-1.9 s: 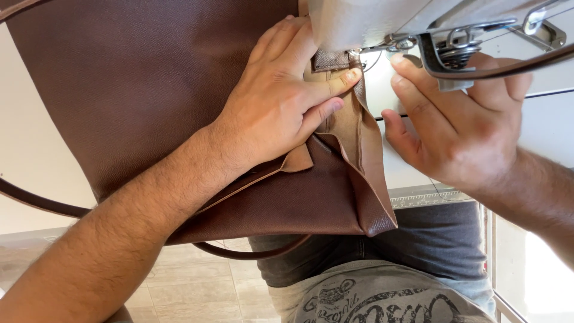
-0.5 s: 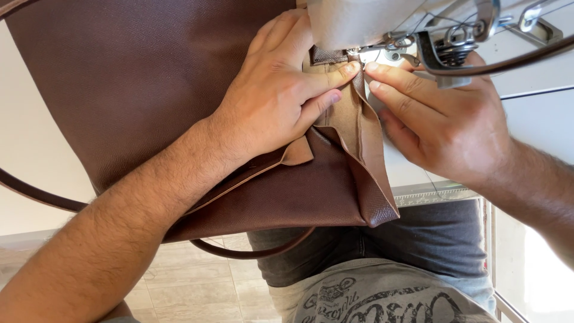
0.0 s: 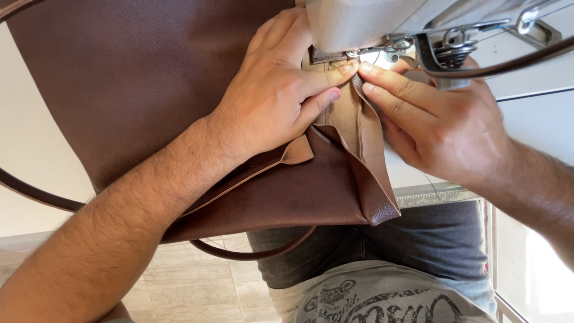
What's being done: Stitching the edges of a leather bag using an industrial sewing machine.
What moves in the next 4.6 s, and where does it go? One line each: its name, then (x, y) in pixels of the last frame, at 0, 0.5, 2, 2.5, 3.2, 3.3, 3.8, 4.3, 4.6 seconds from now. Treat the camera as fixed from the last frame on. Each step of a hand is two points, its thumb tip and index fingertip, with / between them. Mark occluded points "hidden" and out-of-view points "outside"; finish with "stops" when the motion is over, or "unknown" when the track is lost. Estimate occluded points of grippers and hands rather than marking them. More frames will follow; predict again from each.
brown leather bag: (184, 108) (182, 101) (191, 121) (191, 121) (192, 123) (192, 122) (193, 111) stops
left hand: (343, 91)/(356, 68) (343, 87)/(352, 69) (334, 202)/(328, 203) (324, 202)/(329, 198) (338, 202)/(330, 204) (331, 201)/(329, 203) (332, 229)/(342, 120) (341, 209)/(337, 110) (339, 209)/(349, 101)
right hand: (375, 109)/(366, 86) (376, 109)/(367, 81) (369, 96)/(365, 93) (369, 87)/(362, 97) (361, 104)/(356, 101) (363, 106)/(358, 103) (373, 104)/(357, 100) (370, 102)/(366, 96) (366, 97)/(364, 98)

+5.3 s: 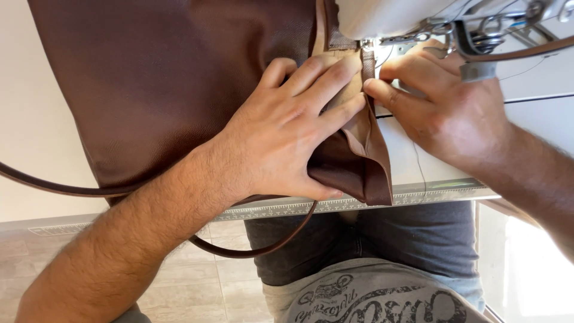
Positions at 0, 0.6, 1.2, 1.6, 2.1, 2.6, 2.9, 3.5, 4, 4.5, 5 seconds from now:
brown leather bag: (202, 97) (207, 89) (203, 83) (201, 86) (198, 83) (199, 81) (199, 80) (201, 102) (205, 115) (208, 112) (208, 101)
left hand: (342, 199)/(358, 97) (344, 196)/(361, 94) (334, 190)/(359, 98) (335, 189)/(359, 97) (336, 184)/(359, 94) (339, 183)/(360, 91) (340, 181)/(360, 86) (335, 187)/(366, 109) (364, 156)/(360, 133) (366, 153)/(363, 132) (357, 165)/(366, 131)
right hand: (377, 75)/(370, 86) (391, 73)/(366, 79) (395, 86)/(376, 87) (390, 93)/(374, 87) (390, 91)/(373, 83) (391, 87)/(373, 81) (391, 83)/(372, 78) (378, 102)/(381, 93) (376, 102)/(382, 103) (373, 94)/(375, 103) (381, 90)/(376, 89)

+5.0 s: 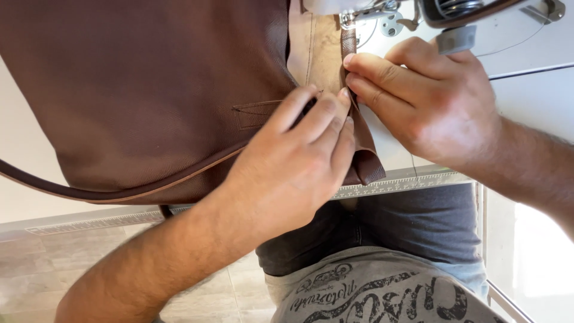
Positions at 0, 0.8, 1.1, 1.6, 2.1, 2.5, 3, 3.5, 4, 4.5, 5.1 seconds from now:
brown leather bag: (175, 94) (167, 80) (169, 82) (167, 85) (169, 84) (173, 106) (183, 110) (185, 107) (179, 102) (181, 94) (187, 97)
left hand: (339, 154)/(347, 117) (330, 175)/(330, 83) (329, 172)/(329, 82) (326, 164)/(323, 81) (328, 161)/(327, 75) (336, 135)/(333, 125) (354, 159)/(345, 133) (358, 157)/(352, 136) (355, 157)/(355, 137) (359, 172)/(315, 187) (357, 166)/(343, 155)
right hand: (359, 72)/(355, 71) (362, 78)/(351, 77) (359, 77)/(349, 74) (354, 81)/(347, 68) (356, 82)/(348, 67) (358, 99)/(369, 92) (348, 91)/(357, 100) (351, 91)/(353, 97) (365, 127)/(365, 130) (350, 122)/(364, 127) (366, 130)/(370, 133)

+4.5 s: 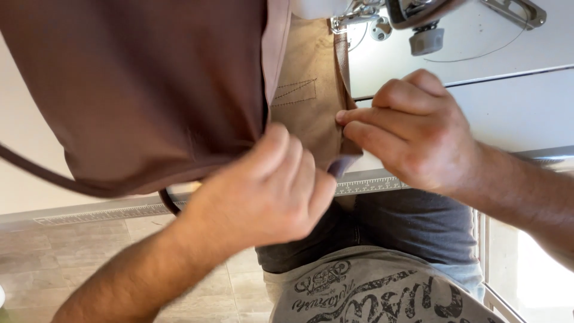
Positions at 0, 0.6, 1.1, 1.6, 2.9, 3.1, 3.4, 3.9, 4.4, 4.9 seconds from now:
brown leather bag: (175, 90) (181, 94) (175, 85) (172, 79) (177, 93) (179, 89) (170, 81) (165, 73) stops
left hand: (341, 165)/(300, 180) (339, 159)/(327, 150) (286, 118)/(292, 105) (329, 184)/(322, 118) (365, 161)/(352, 128) (362, 163)/(350, 132) (343, 179)/(335, 105) (341, 165)/(328, 74) (336, 165)/(322, 78) (336, 164)/(324, 72)
right hand: (335, 119)/(349, 124) (351, 127)/(355, 130) (368, 123)/(365, 132) (342, 126)/(349, 130) (340, 79)/(347, 77) (351, 68)/(344, 79) (351, 70)/(345, 79) (354, 76)/(347, 78) (348, 80)/(348, 74) (349, 72)/(341, 68)

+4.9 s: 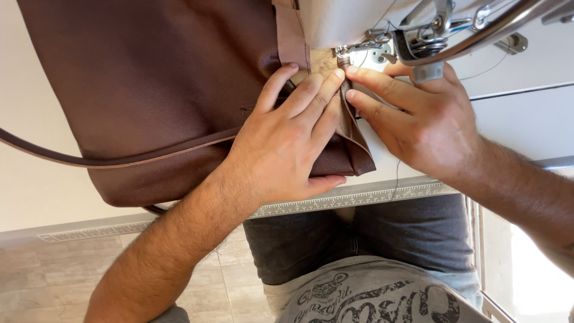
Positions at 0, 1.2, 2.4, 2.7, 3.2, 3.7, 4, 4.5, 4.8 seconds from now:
left hand: (345, 180)/(334, 96) (344, 171)/(330, 91) (344, 168)/(339, 99) (345, 167)/(337, 100) (343, 170)/(338, 101) (344, 168)/(330, 104) (343, 164)/(329, 102) (343, 159)/(329, 98) (342, 156)/(330, 93)
right hand: (358, 97)/(351, 94) (359, 96)/(347, 82) (353, 100)/(353, 108) (345, 101)/(347, 102) (351, 104)/(350, 99) (358, 99)/(353, 94) (358, 95)/(352, 91) (358, 94)/(350, 87) (356, 93)/(349, 84)

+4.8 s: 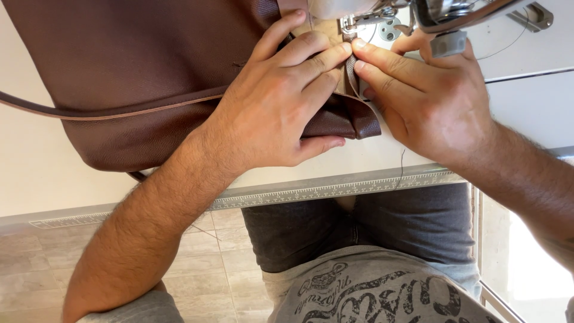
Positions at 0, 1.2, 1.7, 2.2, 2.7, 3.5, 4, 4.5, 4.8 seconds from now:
brown leather bag: (170, 68) (163, 66) (172, 80) (245, 120) (350, 59) (222, 71) outside (192, 71) (211, 96)
left hand: (347, 145)/(336, 76) (343, 134)/(335, 63) (349, 133)/(327, 75) (349, 124)/(330, 90) (377, 135)/(350, 92) (346, 111)/(344, 91) (256, 89)/(243, 91) (316, 211)/(298, 176) (312, 201)/(333, 168)
right hand: (365, 75)/(358, 65) (362, 75)/(353, 66) (366, 76)/(356, 70) (398, 118)/(383, 100) (416, 137)/(413, 126) (379, 144)/(394, 118) (389, 113)/(404, 108) (366, 125)/(372, 111) (380, 115)/(376, 120)

